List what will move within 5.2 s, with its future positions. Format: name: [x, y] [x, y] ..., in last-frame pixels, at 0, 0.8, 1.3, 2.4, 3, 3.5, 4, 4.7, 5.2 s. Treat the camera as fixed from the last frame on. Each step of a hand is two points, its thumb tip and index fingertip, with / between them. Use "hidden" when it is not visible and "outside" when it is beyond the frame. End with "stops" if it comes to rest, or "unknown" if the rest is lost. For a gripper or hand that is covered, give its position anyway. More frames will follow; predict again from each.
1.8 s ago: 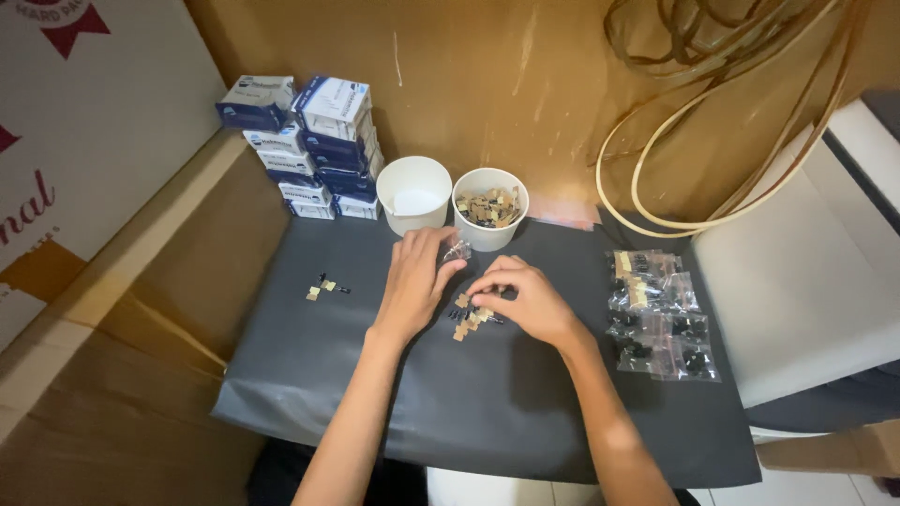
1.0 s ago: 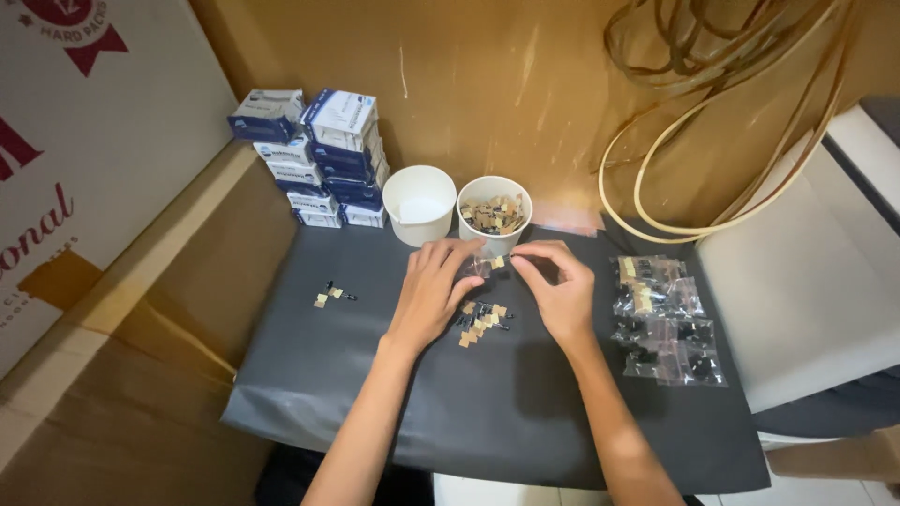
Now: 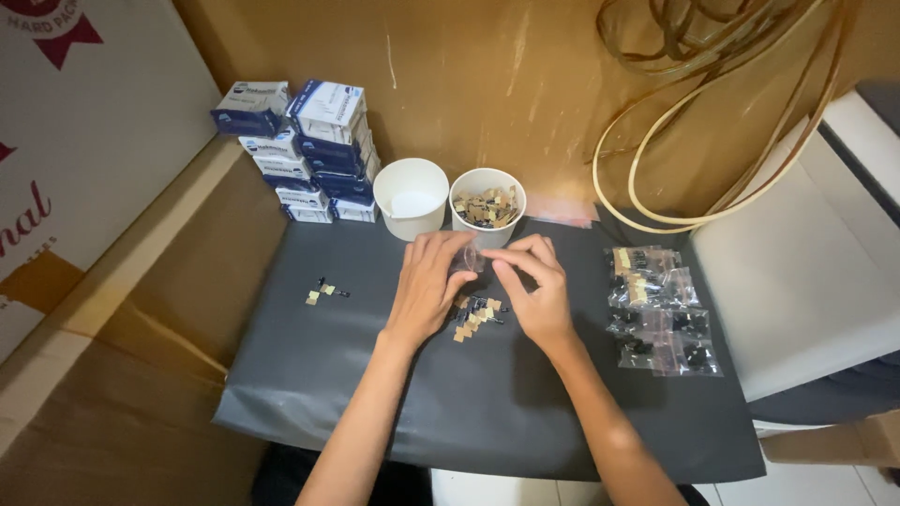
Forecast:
small clear zip bag: [468, 259] [450, 250] [452, 250] [455, 248] [466, 259] stops
small black component with tan tab: hidden hidden hidden [494, 246] [476, 260] hidden hidden hidden hidden
left hand: [479, 275]/[474, 234] [462, 261]/[451, 224] [459, 263]/[451, 226] [471, 261]/[453, 222] [482, 277]/[475, 237] [481, 274]/[471, 235] [480, 276]/[476, 238] stops
right hand: [497, 258]/[484, 250] [500, 262]/[491, 252] [451, 330]/[453, 315] [513, 253]/[513, 246] [491, 261]/[492, 256] [493, 263]/[482, 258] [487, 272]/[469, 272] [477, 277]/[469, 271] [475, 274]/[468, 274]

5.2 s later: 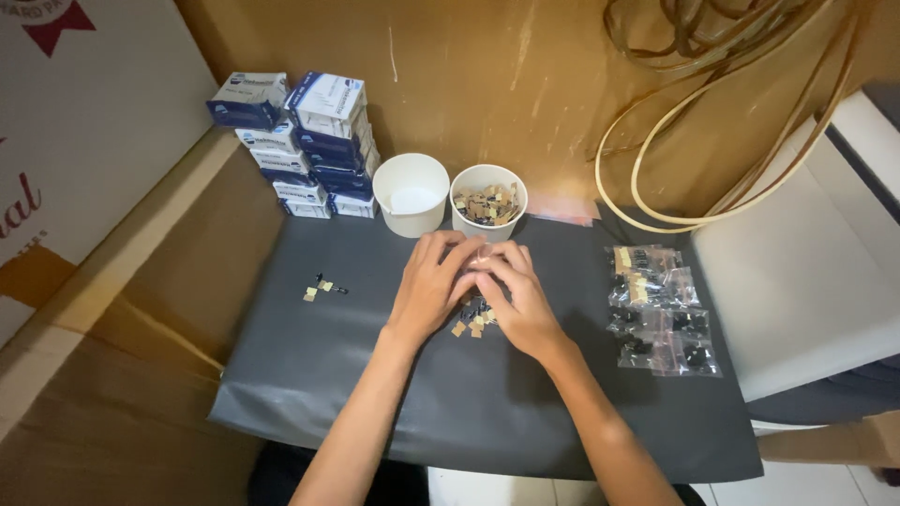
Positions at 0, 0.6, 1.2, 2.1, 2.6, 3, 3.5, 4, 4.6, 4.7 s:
small clear zip bag: [474, 259] [471, 259] [458, 248] [456, 250] [467, 253] [473, 258] stops
small black component with tan tab: [467, 300] [467, 300] [467, 300] [488, 274] [500, 259] [494, 258] [490, 260] [472, 270] hidden hidden
left hand: [484, 274]/[483, 239] [484, 274]/[480, 237] [470, 257]/[460, 220] [469, 260]/[458, 223] [480, 266]/[467, 227] [488, 274]/[478, 235] stops
right hand: [478, 273]/[470, 272] [480, 273]/[470, 260] [492, 276]/[489, 273] [466, 293]/[468, 290] [505, 253]/[507, 244] [504, 252]/[505, 246] [501, 255]/[505, 249] [493, 265]/[492, 258] [497, 265]/[475, 261] [496, 266]/[475, 263]

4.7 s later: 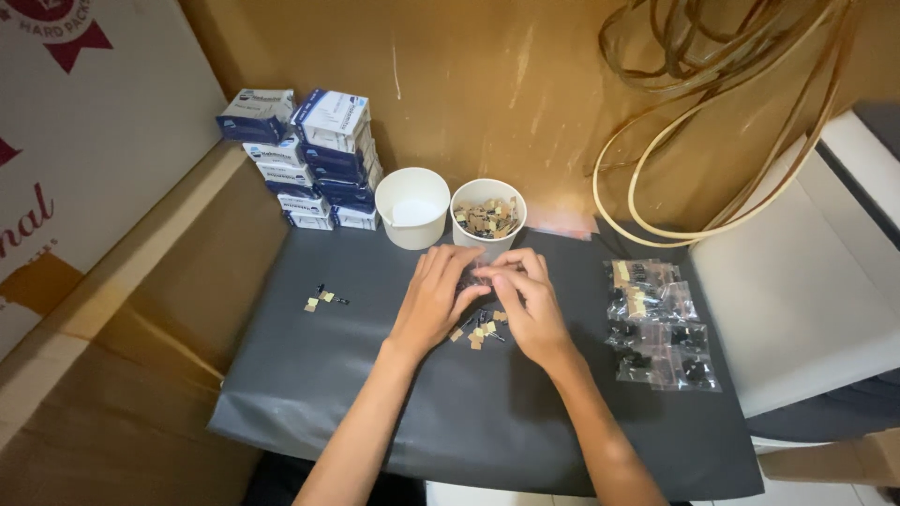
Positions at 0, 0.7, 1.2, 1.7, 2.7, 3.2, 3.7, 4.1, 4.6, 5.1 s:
small clear zip bag: [474, 271] [470, 270] [463, 259] [463, 263] [480, 276] [476, 273] [474, 273] [471, 275] [489, 252] [497, 261]
small black component with tan tab: [456, 335] [456, 335] [456, 335] [456, 335] [479, 276] hidden hidden hidden hidden hidden
left hand: [491, 287]/[480, 252] [485, 286]/[480, 250] [476, 271]/[466, 235] [476, 273]/[466, 237] [497, 293]/[488, 258] [492, 289]/[482, 253] [491, 286]/[480, 253] [489, 285]/[481, 253] [461, 260]/[458, 260] [470, 265]/[465, 281]
right hand: [497, 277]/[477, 273] [475, 291]/[463, 281] [506, 270]/[503, 247] [469, 332]/[468, 324] [498, 275]/[496, 270] [499, 274]/[486, 270] [500, 274]/[478, 276] [491, 278]/[470, 270] [510, 266]/[508, 254] [501, 271]/[512, 259]

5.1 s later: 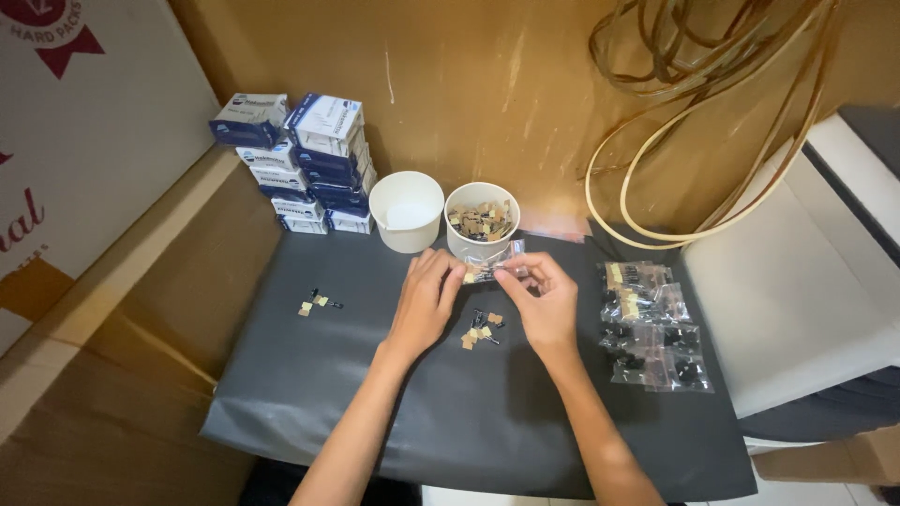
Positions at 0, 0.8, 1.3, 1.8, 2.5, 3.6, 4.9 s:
small clear zip bag: [491, 263] [492, 265] [488, 262] [484, 268] [479, 268] [476, 263] [460, 270]
left hand: [464, 267]/[459, 283] [476, 271]/[468, 280] [463, 255]/[466, 269] [462, 255]/[463, 266] [462, 253]/[465, 263] [472, 265]/[471, 239] [482, 280]/[470, 245]
right hand: [495, 273]/[505, 261] [496, 269]/[507, 257] [498, 269]/[500, 260] [494, 270]/[491, 263] [493, 269]/[488, 261] [487, 274]/[477, 266] [486, 311]/[474, 310]

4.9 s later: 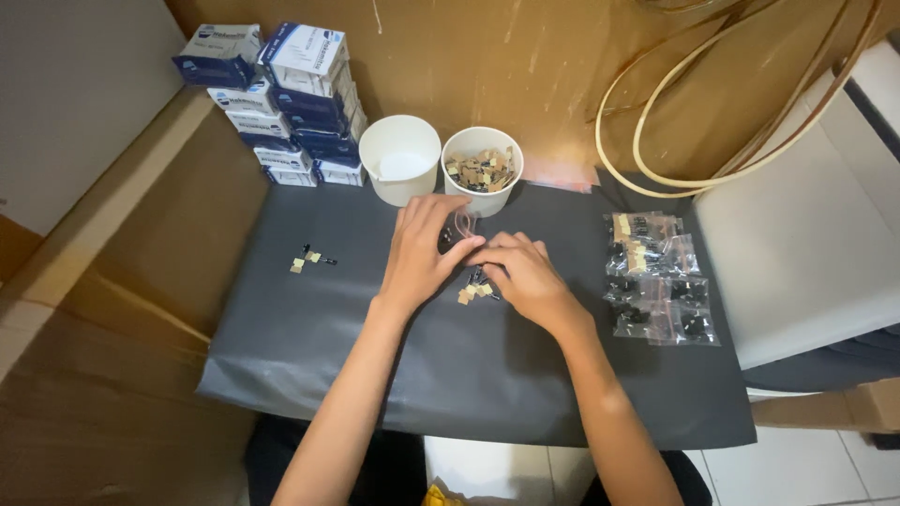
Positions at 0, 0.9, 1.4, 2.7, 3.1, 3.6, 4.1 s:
left hand: [482, 240]/[469, 202] [485, 244]/[471, 205] [495, 255]/[484, 214] [493, 256]/[484, 219] [484, 249]/[477, 216] [482, 247]/[476, 218] [483, 241]/[477, 210]
right hand: [486, 272]/[474, 270] [499, 225]/[496, 220] [486, 234]/[485, 228] [484, 236]/[482, 230] [483, 239]/[476, 233] [477, 247]/[469, 242] [477, 243]/[466, 227]

